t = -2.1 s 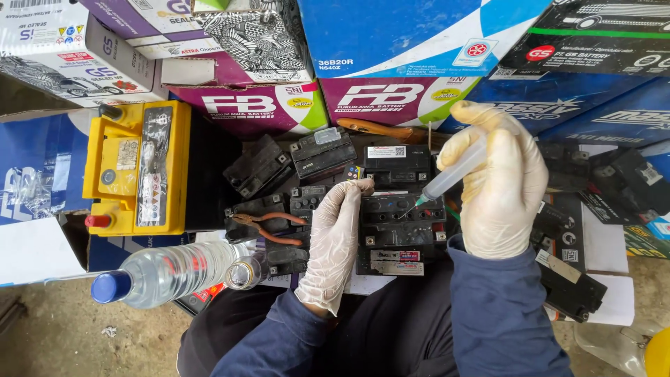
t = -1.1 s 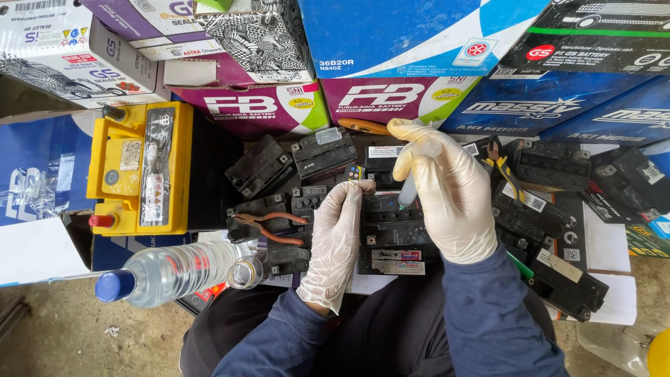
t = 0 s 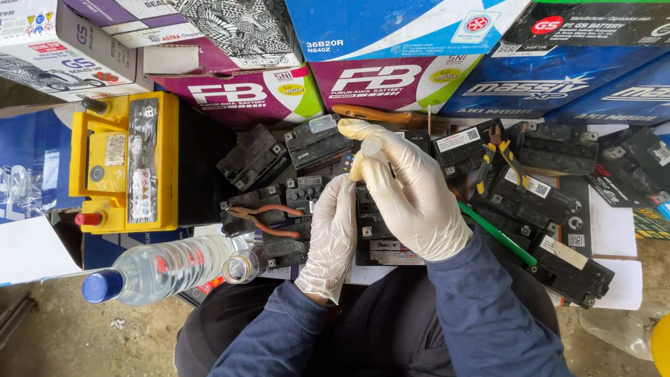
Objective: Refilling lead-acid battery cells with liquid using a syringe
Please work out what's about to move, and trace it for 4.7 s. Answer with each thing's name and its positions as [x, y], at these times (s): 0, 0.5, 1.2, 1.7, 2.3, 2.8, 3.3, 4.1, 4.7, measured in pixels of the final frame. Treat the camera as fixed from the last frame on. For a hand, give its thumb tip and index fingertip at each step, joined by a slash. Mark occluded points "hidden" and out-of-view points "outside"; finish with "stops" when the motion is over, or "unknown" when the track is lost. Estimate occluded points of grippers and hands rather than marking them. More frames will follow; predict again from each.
clear plastic syringe with needle: [374, 162] [367, 163] [357, 184] [378, 177] [400, 172] [404, 160] [396, 171] [416, 164] [422, 163]
left hand: [349, 185]/[360, 177] [350, 183]/[365, 173] [350, 185]/[365, 167] [350, 189]/[353, 173] [390, 190]/[394, 191] [400, 188]/[402, 166] [376, 155]/[403, 145] [404, 138]/[422, 162] [407, 145]/[418, 194]
right hand: [367, 157]/[347, 130] [360, 159]/[342, 128] [331, 178]/[324, 142] [347, 168]/[335, 138] [367, 167]/[348, 129] [403, 148]/[383, 139] [395, 158]/[375, 135] [413, 137]/[398, 125] [415, 131]/[405, 123]

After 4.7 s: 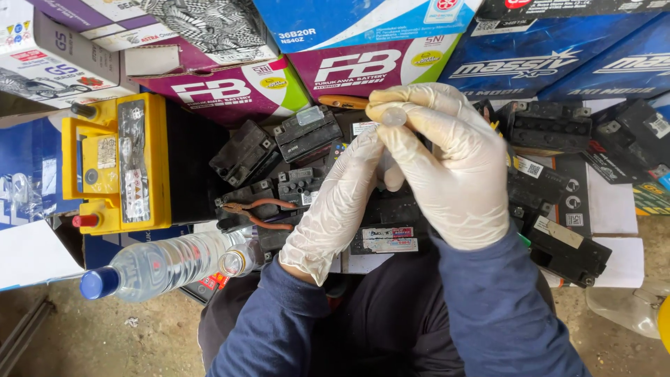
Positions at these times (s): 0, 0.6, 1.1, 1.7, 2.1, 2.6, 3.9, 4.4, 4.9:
clear plastic syringe with needle: [392, 150] [381, 159] [382, 158] [387, 159] [391, 156] [390, 159] [391, 155] [365, 144] [362, 143]
left hand: [374, 132]/[391, 180] [370, 141]/[400, 138] [371, 142]/[399, 126] [377, 148]/[398, 139] [381, 149]/[393, 157] [379, 157]/[395, 167] [379, 161]/[408, 166] [358, 148]/[389, 156] [354, 147]/[388, 152]
right hand: [383, 117]/[374, 110] [373, 132]/[362, 119] [374, 131]/[367, 124] [381, 131]/[378, 134] [387, 114]/[372, 116] [389, 131]/[366, 123] [455, 128]/[409, 98] [469, 107]/[438, 74] [450, 104]/[420, 80]

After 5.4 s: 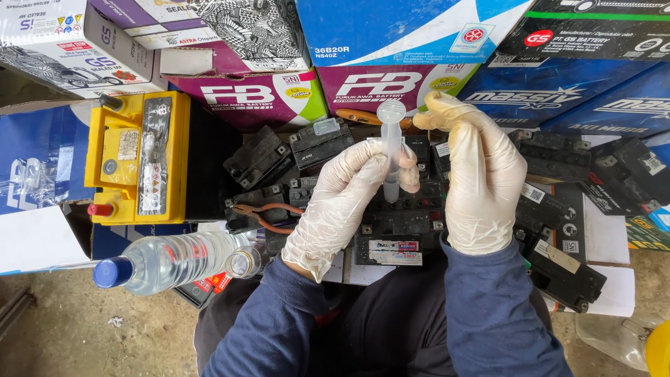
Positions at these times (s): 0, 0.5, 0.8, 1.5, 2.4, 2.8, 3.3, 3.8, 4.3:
clear plastic syringe with needle: [392, 155] [392, 156] [393, 155] [392, 156] [388, 155] [387, 154] [384, 154] [380, 152] [375, 151]
left hand: [385, 157]/[413, 165] [385, 158]/[410, 170] [387, 158]/[412, 168] [388, 157]/[412, 167] [382, 161]/[399, 148] [381, 161]/[399, 147] [376, 162]/[391, 147] [375, 159]/[393, 151] [373, 152]/[387, 137]
right hand: [461, 127]/[436, 107] [452, 127]/[431, 106] [448, 127]/[423, 111] [425, 135]/[407, 129] [396, 151]/[383, 140] [392, 151]/[379, 139] [387, 151]/[377, 141] [383, 154]/[373, 135] [372, 154]/[371, 149]

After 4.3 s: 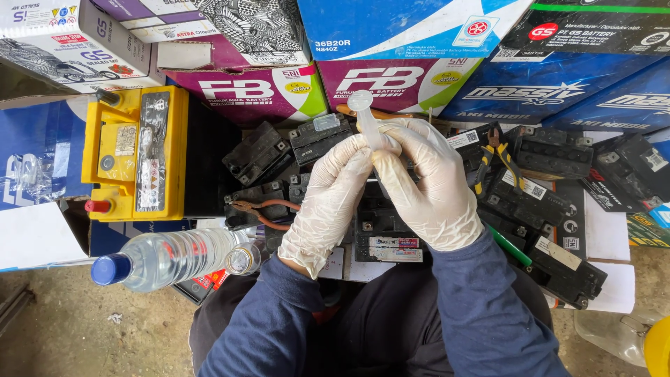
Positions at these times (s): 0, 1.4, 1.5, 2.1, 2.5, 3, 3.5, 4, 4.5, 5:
clear plastic syringe with needle: [377, 146] [359, 144] [359, 143] [360, 144] [359, 144] [346, 143] [340, 145] [358, 154] [361, 153] [320, 145]
left hand: [374, 146]/[389, 131] [355, 146]/[381, 146] [359, 147]/[383, 146] [360, 148]/[384, 145] [357, 147]/[381, 144] [344, 149]/[372, 145] [342, 151]/[365, 149] [353, 152]/[379, 145] [354, 155]/[384, 155] [320, 156]/[347, 141]
right hand: [374, 149]/[373, 143] [362, 154]/[366, 150] [363, 153]/[366, 150] [363, 153]/[365, 149] [362, 153]/[364, 149] [353, 156]/[357, 154] [346, 162]/[349, 150] [399, 136]/[377, 121] [412, 130]/[389, 115] [412, 133]/[387, 121]

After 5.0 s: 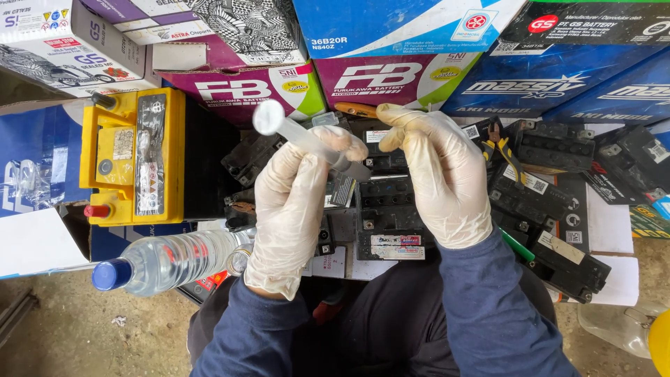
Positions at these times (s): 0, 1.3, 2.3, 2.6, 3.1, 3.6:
clear plastic syringe with needle: [317, 147] [341, 180] [368, 140] [375, 138] [329, 181] [290, 215]
left hand: [317, 158]/[345, 142] [334, 186]/[341, 156] [342, 181]/[338, 179] [359, 181]/[357, 167] [369, 195]/[366, 196] [383, 191]/[387, 182]
right hand: [411, 132]/[386, 119] [407, 178]/[321, 140] [468, 171]/[362, 117] [469, 182]/[367, 105] [417, 217]/[320, 154] [377, 229]/[283, 193]

